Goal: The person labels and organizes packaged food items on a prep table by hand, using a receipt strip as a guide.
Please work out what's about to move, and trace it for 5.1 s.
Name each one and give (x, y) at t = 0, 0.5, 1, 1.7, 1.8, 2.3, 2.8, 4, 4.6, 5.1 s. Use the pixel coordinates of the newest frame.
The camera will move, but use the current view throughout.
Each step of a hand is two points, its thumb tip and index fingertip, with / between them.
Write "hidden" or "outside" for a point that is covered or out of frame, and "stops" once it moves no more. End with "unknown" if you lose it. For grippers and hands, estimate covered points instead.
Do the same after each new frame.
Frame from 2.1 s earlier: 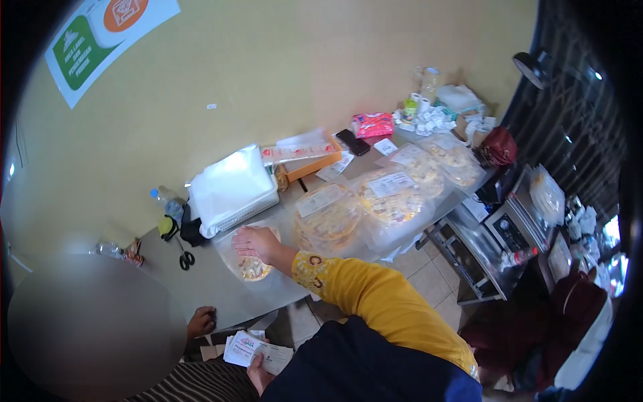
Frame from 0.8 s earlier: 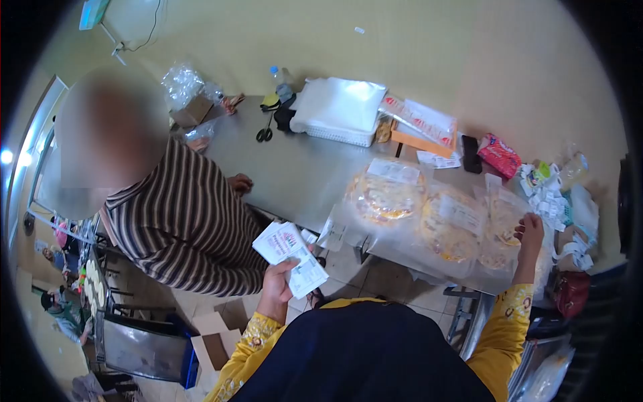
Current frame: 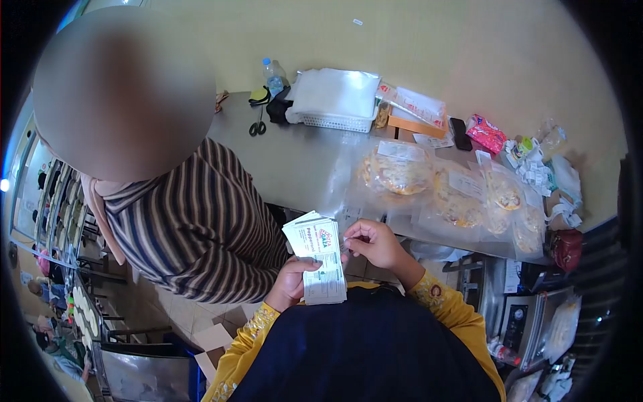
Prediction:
stack of printed labels: (318, 257) (286, 268) (278, 263) (282, 258) (283, 258) (297, 259) (314, 254) (288, 252) (280, 254) (272, 251)
left hand: (320, 265)/(333, 241) (279, 274)/(305, 257) (265, 247)/(292, 244) (271, 254)/(294, 249) (271, 253)/(294, 248) (288, 248)/(300, 244) (320, 253)/(321, 246) (288, 254)/(294, 243) (283, 255)/(289, 247) (275, 253)/(282, 244)
right hand: (348, 242)/(346, 238) (321, 267)/(319, 264) (297, 265)/(301, 265) (282, 271)/(291, 265) (286, 272)/(298, 265) (310, 266)/(316, 258) (329, 260)/(333, 253) (303, 252)/(307, 248) (334, 223)/(336, 229) (334, 218)/(334, 223)

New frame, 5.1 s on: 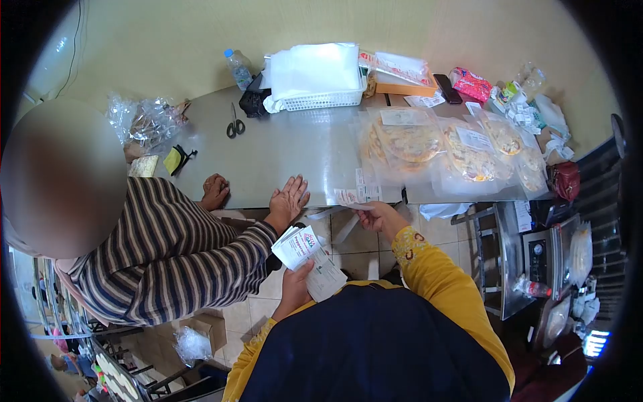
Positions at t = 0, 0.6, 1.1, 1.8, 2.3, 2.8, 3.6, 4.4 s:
stack of printed labels: (307, 260) (305, 259) (301, 265) (255, 298) (340, 266) (457, 269) (445, 268) (423, 260)
single printed label: (353, 199) (373, 201) stops
long white paper strip: (344, 231) (340, 226) (329, 240) (348, 275) (424, 284) (474, 259) (492, 256) (463, 226)
left hand: (312, 262)/(315, 249) (306, 260)/(313, 243) (298, 268)/(309, 247) (248, 305)/(246, 269) (344, 270)/(341, 242) (461, 271)/(462, 258) (449, 269)/(455, 249) (423, 260)/(439, 248)
right hand: (354, 204)/(355, 208) (389, 189)/(394, 191) (326, 242)/(322, 233) (421, 276)/(422, 275) (480, 279)/(484, 273) (462, 268)/(462, 260) (466, 229)/(457, 243) (491, 182)/(483, 197)

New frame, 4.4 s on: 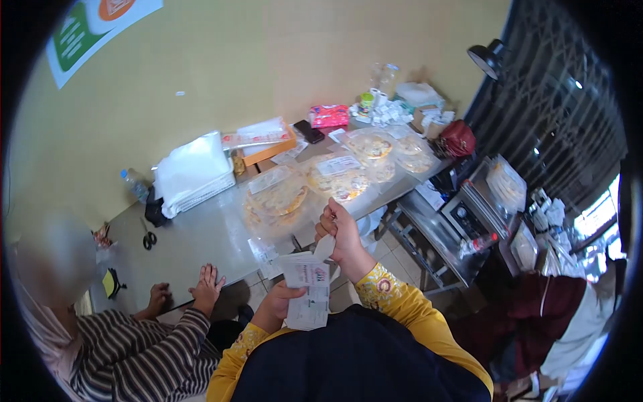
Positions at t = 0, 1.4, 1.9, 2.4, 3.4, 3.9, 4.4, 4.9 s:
stack of printed labels: (306, 289) (391, 261) (379, 263) (342, 276) (247, 314) (252, 329) (310, 318) (344, 342)
long white paper strip: (325, 247) (414, 246) (400, 254) (366, 254) hidden hidden hidden (354, 304)
left hand: (304, 290)/(319, 274) (381, 253)/(396, 239) (370, 258)/(381, 243) (335, 274)/(348, 259) (246, 318)/(255, 297) (250, 332)/(250, 310) (311, 320)/(305, 300) (345, 346)/(330, 326)
right hand: (332, 200)/(329, 216) (423, 244)/(416, 233) (402, 262)/(400, 263) (363, 232)/(370, 237) (267, 272)/(268, 282) (252, 293)/(255, 301) (285, 271)/(283, 280) (333, 288)/(325, 291)

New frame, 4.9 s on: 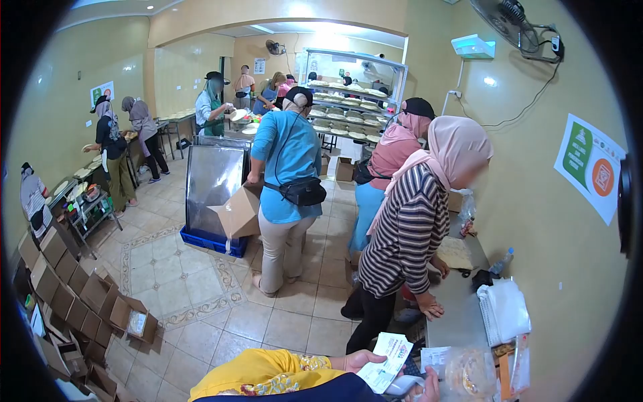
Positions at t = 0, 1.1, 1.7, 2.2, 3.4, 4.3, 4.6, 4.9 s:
stack of printed labels: (385, 362) (405, 360) (423, 345) (450, 339) (477, 367) (487, 400) outside outside
long white paper strip: (404, 384) (428, 380) (422, 385) (433, 392) hidden hidden hidden hidden
left hand: (386, 359)/(402, 359) (408, 354)/(424, 363) (426, 339)/(437, 350) (456, 334)/(459, 354) (478, 365)/(474, 382) (493, 397)/outside (488, 398)/outside (485, 398)/outside
right hand: (425, 374)/(422, 369) (470, 354)/(464, 366) (427, 367)/(431, 359) (456, 395)/(459, 392) outside unknown

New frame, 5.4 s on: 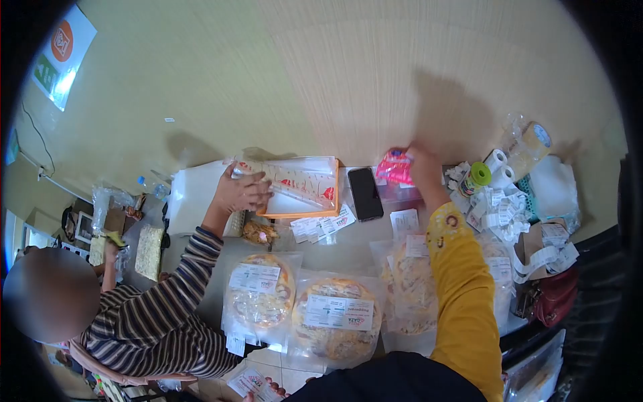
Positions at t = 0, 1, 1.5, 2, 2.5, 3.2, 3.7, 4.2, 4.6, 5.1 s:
stack of printed labels: (255, 386) (260, 376) (258, 383) (263, 376) (271, 361) (396, 317) (406, 303) (370, 324) (370, 327) (363, 340)
bagged pizza with label: (417, 271) (417, 271) (417, 271) (417, 271) (417, 271) (427, 264) (435, 258) (446, 262) (421, 311) (430, 298)
pink tissue pack: (402, 168) (404, 175) (411, 179) stops
left hand: (252, 386)/(268, 369) (254, 374)/(270, 358) (249, 381)/(265, 365) (257, 377)/(272, 362) (267, 368)/(283, 347) (406, 312)/(406, 311) (413, 290)/(418, 277) (365, 313)/(384, 297) (369, 321)/(384, 306) (357, 334)/(379, 322)
right hand: (413, 156)/(409, 153) (405, 182)/(403, 171) (329, 265)/(335, 262) (333, 267)/(339, 265) (448, 276)/(454, 265) (456, 299)/(460, 302) (479, 245)/(476, 250) (500, 250)/(492, 253) (458, 334)/(457, 333) (474, 300)/(469, 302)

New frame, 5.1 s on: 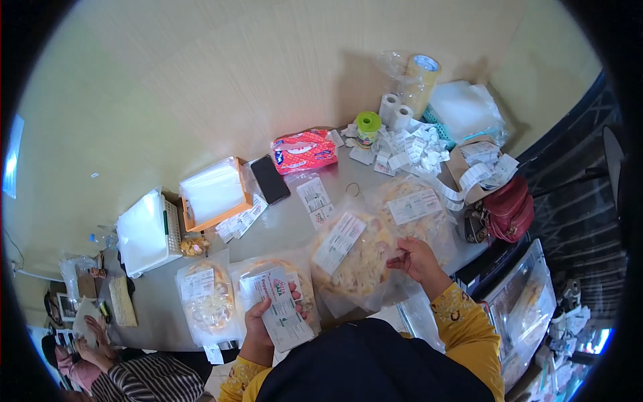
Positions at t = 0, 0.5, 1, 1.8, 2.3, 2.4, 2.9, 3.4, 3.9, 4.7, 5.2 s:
stack of printed labels: (278, 307) (270, 310) (264, 320) (211, 361) (195, 387) (191, 386) (198, 392) (234, 388) (259, 377) (231, 388) (208, 380)
left hand: (267, 301)/(292, 287) (258, 303)/(284, 289) (251, 317)/(282, 298) (207, 363)/(214, 344) (193, 392)/(200, 374) (192, 392)/(197, 375) (199, 392)/(202, 383) (255, 393)/(255, 380) (271, 377)/(264, 367) (250, 400)/(233, 385) (200, 393)/(211, 381)
right hand: (398, 241)/(394, 245) (400, 273)/(410, 270) (351, 184)/(352, 184) (277, 301)/(272, 297) (236, 367)/(236, 365) (225, 353)/(225, 351) (187, 387)/(175, 380) (231, 392)/(215, 384) (260, 384)/(253, 380) (242, 394)/(232, 390) (216, 373)/(211, 369)

